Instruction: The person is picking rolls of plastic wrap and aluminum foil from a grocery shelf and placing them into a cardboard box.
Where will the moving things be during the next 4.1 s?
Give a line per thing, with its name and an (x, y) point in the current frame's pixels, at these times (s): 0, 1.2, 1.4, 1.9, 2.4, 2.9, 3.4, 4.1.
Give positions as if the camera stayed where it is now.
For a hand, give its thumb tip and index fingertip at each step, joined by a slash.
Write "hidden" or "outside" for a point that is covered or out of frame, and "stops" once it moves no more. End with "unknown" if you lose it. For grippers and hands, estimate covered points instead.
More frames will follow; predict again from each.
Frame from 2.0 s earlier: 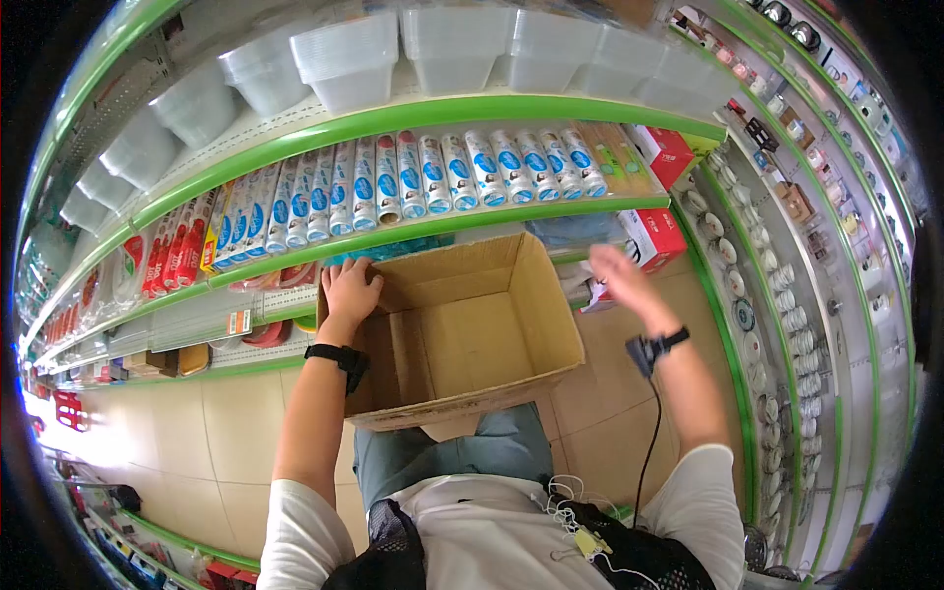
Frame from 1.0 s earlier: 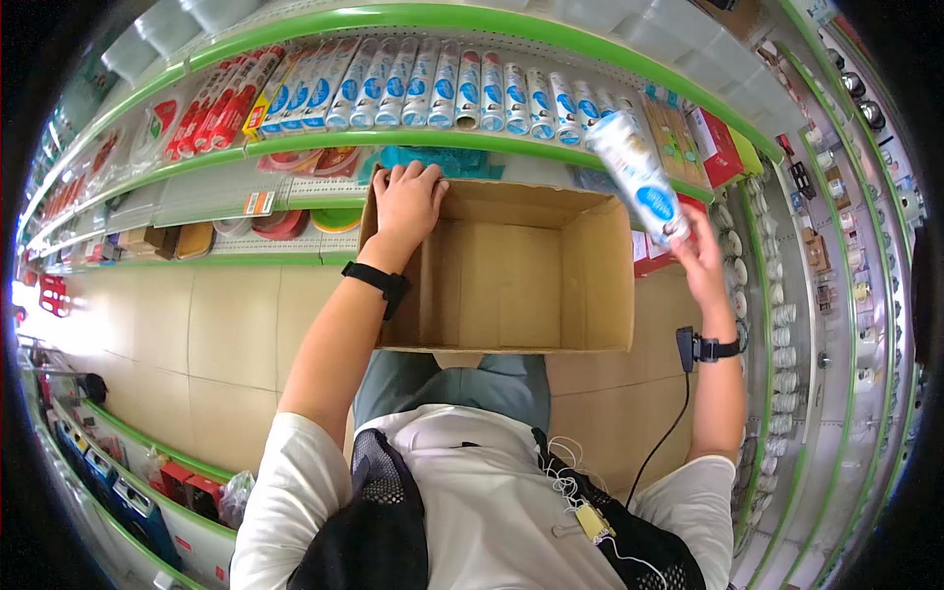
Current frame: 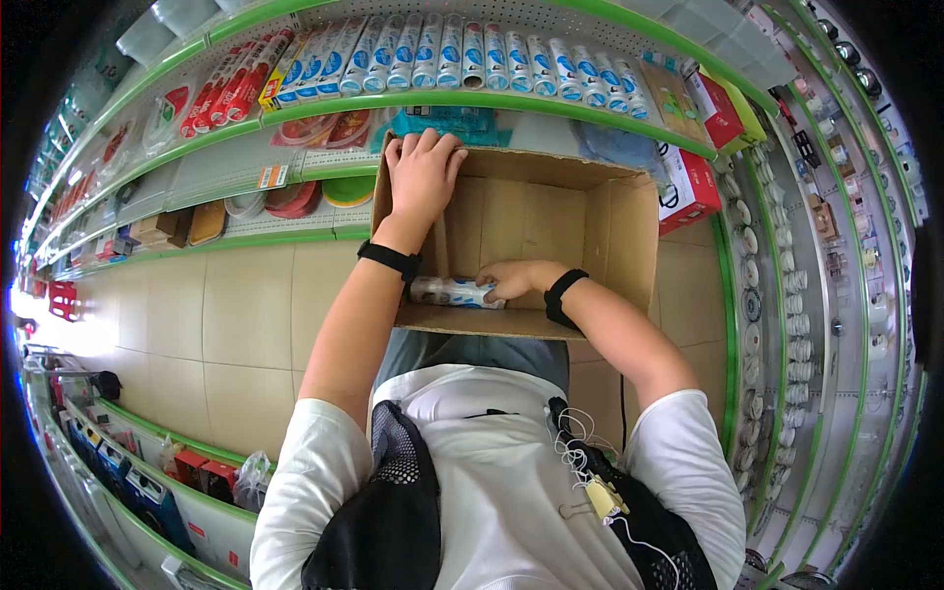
open cardboard box: (519, 243) (529, 236) (527, 233) (518, 214) (515, 198) (514, 213) (519, 233) (517, 236)
white and blue plastic wrap roll: (457, 292) (461, 289) (462, 287) (468, 274) (464, 253) (463, 271) (456, 283) (455, 285)
white and blue plastic wrap roll: (630, 88) (630, 88) (630, 88) (630, 88) (630, 88) (652, 79) (565, 260) (542, 292)
left hand: (461, 147)/(455, 143) (470, 142)/(464, 136) (470, 138)/(464, 133) (464, 131)/(458, 127) (450, 124)/(445, 121) (456, 134)/(451, 129) (462, 143)/(457, 139) (465, 146)/(462, 139)
right hand: (488, 297)/(482, 279) (491, 293)/(478, 285) (492, 290)/(480, 282) (527, 178)/(529, 187) (634, 95)/(650, 103) (668, 107)/(666, 105) (607, 271)/(598, 247) (578, 286)/(578, 283)

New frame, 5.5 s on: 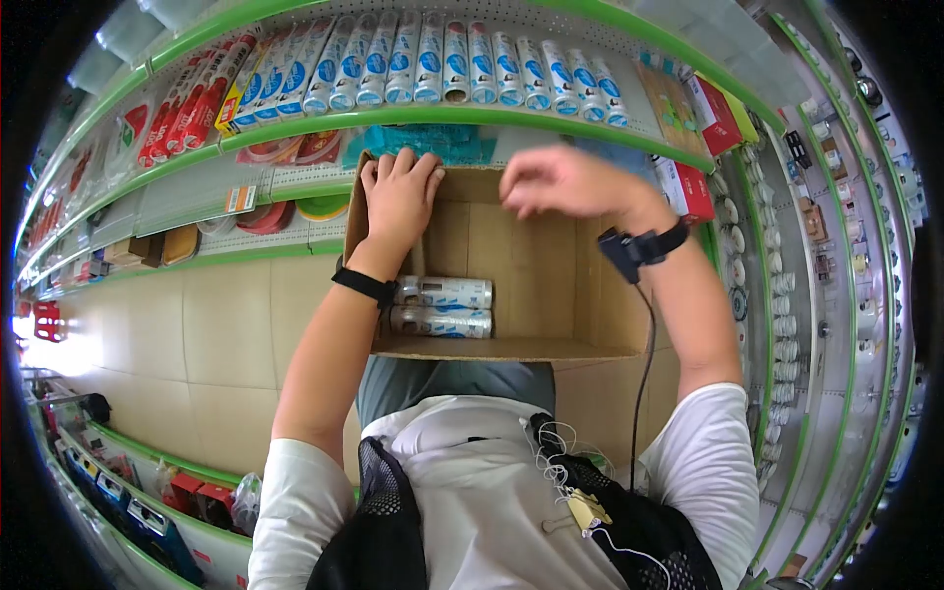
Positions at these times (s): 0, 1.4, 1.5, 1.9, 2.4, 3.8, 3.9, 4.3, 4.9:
open cardboard box: (499, 263) (508, 294) (508, 295) (499, 304) (501, 301) (501, 264) (500, 273) (506, 305) (498, 298)
white and blue plastic wrap roll: (443, 322) (438, 350) (440, 353) (431, 360) (435, 356) (437, 323) (437, 335) (439, 357) (431, 358)
white and blue plastic wrap roll: (444, 292) (444, 328) (446, 327) (435, 329) (438, 327) (441, 293) (442, 304) (437, 329) (434, 330)
white and blue plastic wrap roll: (609, 91) (483, 297) (461, 290) (443, 280) (440, 289) (443, 264) (440, 276) (445, 304) (432, 305)
white and blue plastic wrap roll: (587, 86) (587, 86) (587, 86) (587, 86) (587, 86) (602, 65) (604, 89) (529, 330) (451, 251)
left hand: (439, 168)/(435, 161) (449, 195)/(446, 186) (448, 198)/(444, 189) (435, 204)/(431, 195) (440, 204)/(436, 195) (437, 173)/(433, 167) (440, 184)/(435, 177) (448, 210)/(445, 201) (436, 207)/(431, 200)
right hand: (514, 196)/(508, 196) (527, 303)/(516, 276) (502, 296)/(493, 273) (490, 280)/(474, 260) (474, 291)/(455, 270) (627, 91)/(633, 78) (655, 121)/(654, 99) (583, 325)/(571, 298) (491, 251)/(472, 231)

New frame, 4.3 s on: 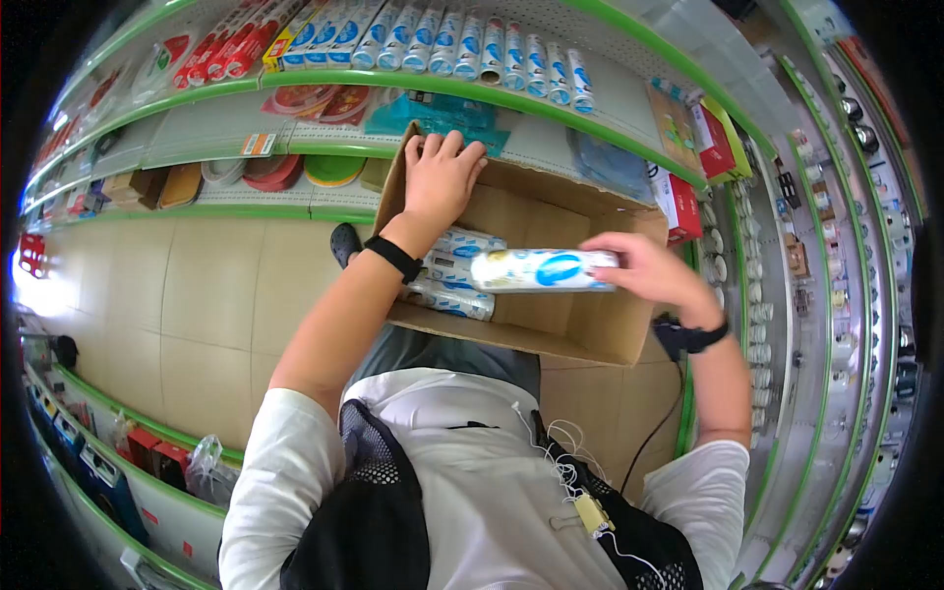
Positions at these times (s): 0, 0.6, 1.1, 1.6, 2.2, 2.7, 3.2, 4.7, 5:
open cardboard box: (521, 254) (515, 245) (516, 235) (512, 203) (516, 217) (519, 251) (517, 259) (517, 253) (510, 239)
white and blue plastic wrap roll: (448, 298) (441, 297) (445, 284) (452, 250) (449, 268) (447, 298) (444, 314) hidden hidden
white and blue plastic wrap roll: (450, 271) (447, 271) (453, 256) (458, 222) (455, 240) (453, 269) (444, 272) (444, 272) (452, 260)
white and blue plastic wrap roll: (465, 243) (454, 241) (460, 231) (462, 197) (462, 214) (465, 244) (462, 249) (462, 244) (459, 233)
white and blue plastic wrap roll: (544, 270) (463, 214) (466, 198) (471, 159) (469, 178) (476, 216) (470, 224) (472, 218) (467, 200)
white and blue plastic wrap roll: (581, 81) (581, 81) (581, 81) (582, 74) (607, 80) (534, 286) (441, 290) (447, 304) (446, 291)
left hand: (481, 159)/(479, 152) (471, 154)/(468, 147) (475, 146)/(473, 138) (462, 123)/(463, 117) (467, 128)/(466, 122) (476, 155)/(476, 147) (470, 162)/(470, 153) (472, 157)/(470, 151) (468, 147)/(466, 141)
right hand: (593, 271)/(583, 250) (501, 220)/(485, 200) (577, 118)/(568, 118) (582, 81)/(597, 93) (639, 111)/(637, 95) (594, 293)/(563, 257) (484, 304)/(472, 277) (488, 303)/(470, 284) (560, 100)/(557, 99)

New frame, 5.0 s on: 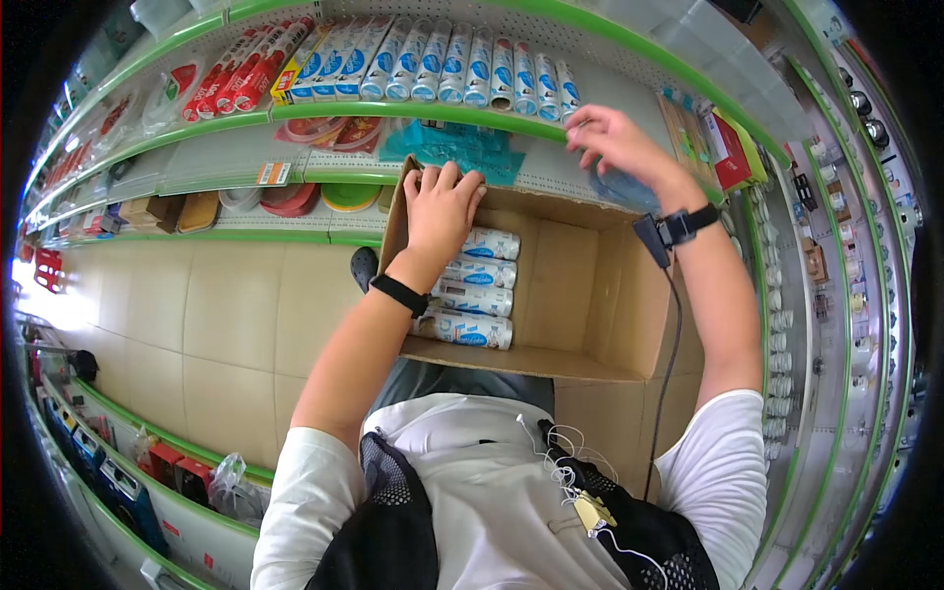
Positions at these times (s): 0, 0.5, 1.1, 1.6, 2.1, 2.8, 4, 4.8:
open cardboard box: (524, 276) (516, 233) (518, 264) (529, 296) (526, 298) (515, 266) (520, 285) (522, 289)
white and blue plastic wrap roll: (468, 298) (461, 258) (459, 288) hidden hidden hidden hidden hidden
white and blue plastic wrap roll: (474, 271) (463, 232) (464, 261) (473, 287) (469, 290) (462, 263) (456, 278) hidden
white and blue plastic wrap roll: (479, 242) (467, 205) (469, 233) (480, 258) (478, 263) (468, 235) (472, 251) (475, 254)
white and blue plastic wrap roll: (462, 329) (455, 285) (455, 317) (461, 349) (458, 350) (454, 322) (455, 337) (456, 343)
white and blue plastic wrap roll: (568, 90) (570, 91) (595, 92) (500, 322) (468, 310) (458, 292) (461, 308) (462, 316)
white and blue plastic wrap roll: (547, 86) (547, 86) (547, 86) (547, 86) (547, 86) (547, 86) (555, 279) (471, 276)
left hand: (479, 184)/(477, 178) (458, 153)/(456, 147) (466, 172)/(461, 167) (483, 196)/(479, 190) (480, 201)/(475, 194) (469, 179)/(465, 172) (476, 189)/(474, 183) (476, 194)/(473, 188)
right hand: (569, 132)/(566, 130) (563, 101)/(578, 111) (627, 130)/(620, 112) (554, 332)/(539, 302) (514, 308)/(485, 296) (556, 102)/(563, 108) (623, 290)/(596, 262) (510, 291)/(488, 263)

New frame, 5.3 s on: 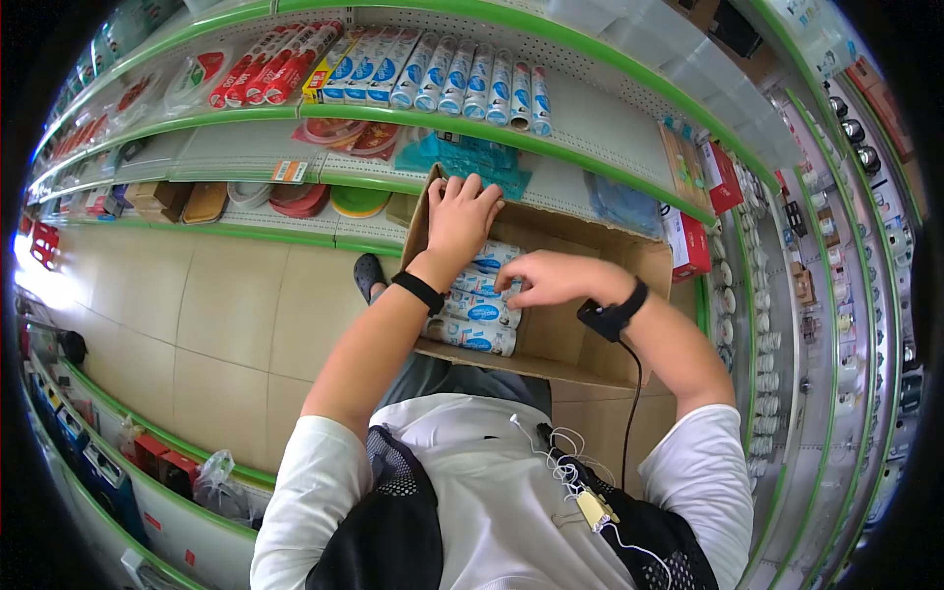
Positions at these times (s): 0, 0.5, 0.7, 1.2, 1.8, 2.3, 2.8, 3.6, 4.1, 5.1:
open cardboard box: (534, 288) (524, 259) (512, 243) (536, 265) (548, 299) (548, 307) (544, 301) (543, 301) (542, 297) (541, 283)
white and blue plastic wrap roll: (469, 336) (464, 311) (462, 294) (472, 315) (482, 342) (484, 347) (482, 343) (485, 344) (482, 340) (479, 333)
white and blue plastic wrap roll: (476, 310) (470, 284) (467, 268) (479, 288) (491, 316) (494, 322) (490, 316) (493, 317) (491, 314) (487, 306)
white and blue plastic wrap roll: (478, 285) (474, 259) (470, 241) (485, 261) (501, 293) (504, 300) (500, 293) (503, 294) (501, 291) (495, 281)
slim white and blue wrap roll with red end: (540, 102) (540, 102) (541, 98) (578, 109) (634, 317) (601, 332) (583, 317) (570, 312) (577, 311) (537, 294)
left hand: (497, 199)/(494, 192) (480, 181)/(478, 174) (472, 167)/(470, 161) (490, 179)/(489, 173) (507, 207)/(504, 200) (509, 213)/(506, 205) (504, 207)/(501, 200) (504, 210)/(501, 200) (503, 206)/(499, 198) (496, 191)/(494, 184)
right hand: (517, 298)/(500, 279) (549, 117)/(564, 123) (535, 116)/(550, 123) (611, 138)/(605, 138) (684, 304)/(669, 276) (627, 303)/(617, 298) (622, 288)/(612, 269) (564, 315)/(566, 312) (556, 311)/(555, 303) (649, 286)/(651, 270)

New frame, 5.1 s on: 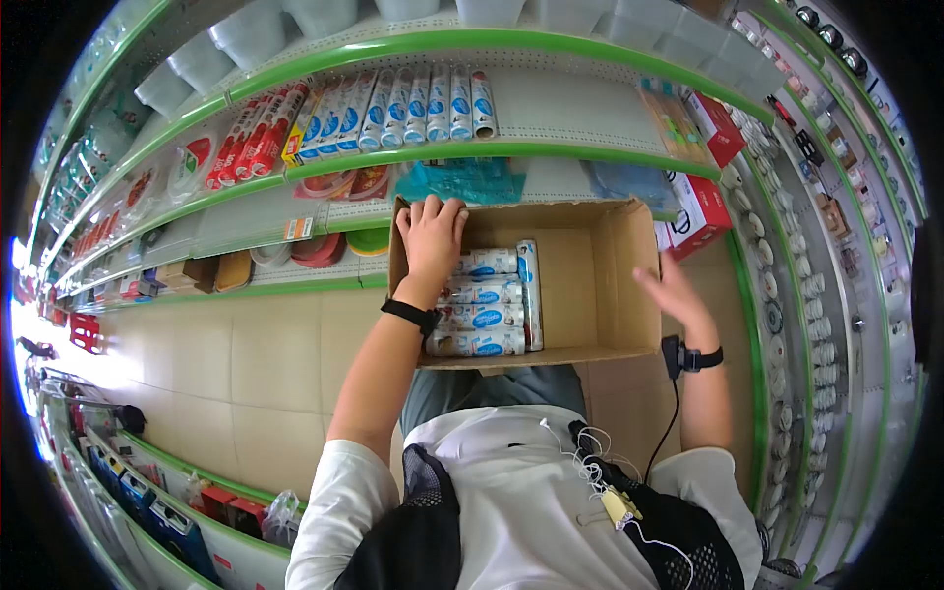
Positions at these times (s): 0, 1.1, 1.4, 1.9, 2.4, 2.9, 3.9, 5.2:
white and blue plastic wrap roll: (475, 344) (480, 357) stops
white and blue plastic wrap roll: (478, 317) (478, 332) stops
white and blue plastic wrap roll: (479, 292) (478, 308) (474, 312) (469, 314) (471, 318) stops
slim white and blue wrap roll with red end: (529, 295) (516, 310) (512, 312) (508, 314) (511, 319) stops
left hand: (461, 206)/(458, 200) (461, 218)/(454, 211) stops
right hand: (641, 260)/(642, 243) (637, 291)/(632, 280) (641, 289)/(636, 278) (641, 289)/(636, 274) (643, 291)/(638, 278) (640, 295)/(634, 283) (639, 296)/(635, 284) (652, 260)/(652, 247)

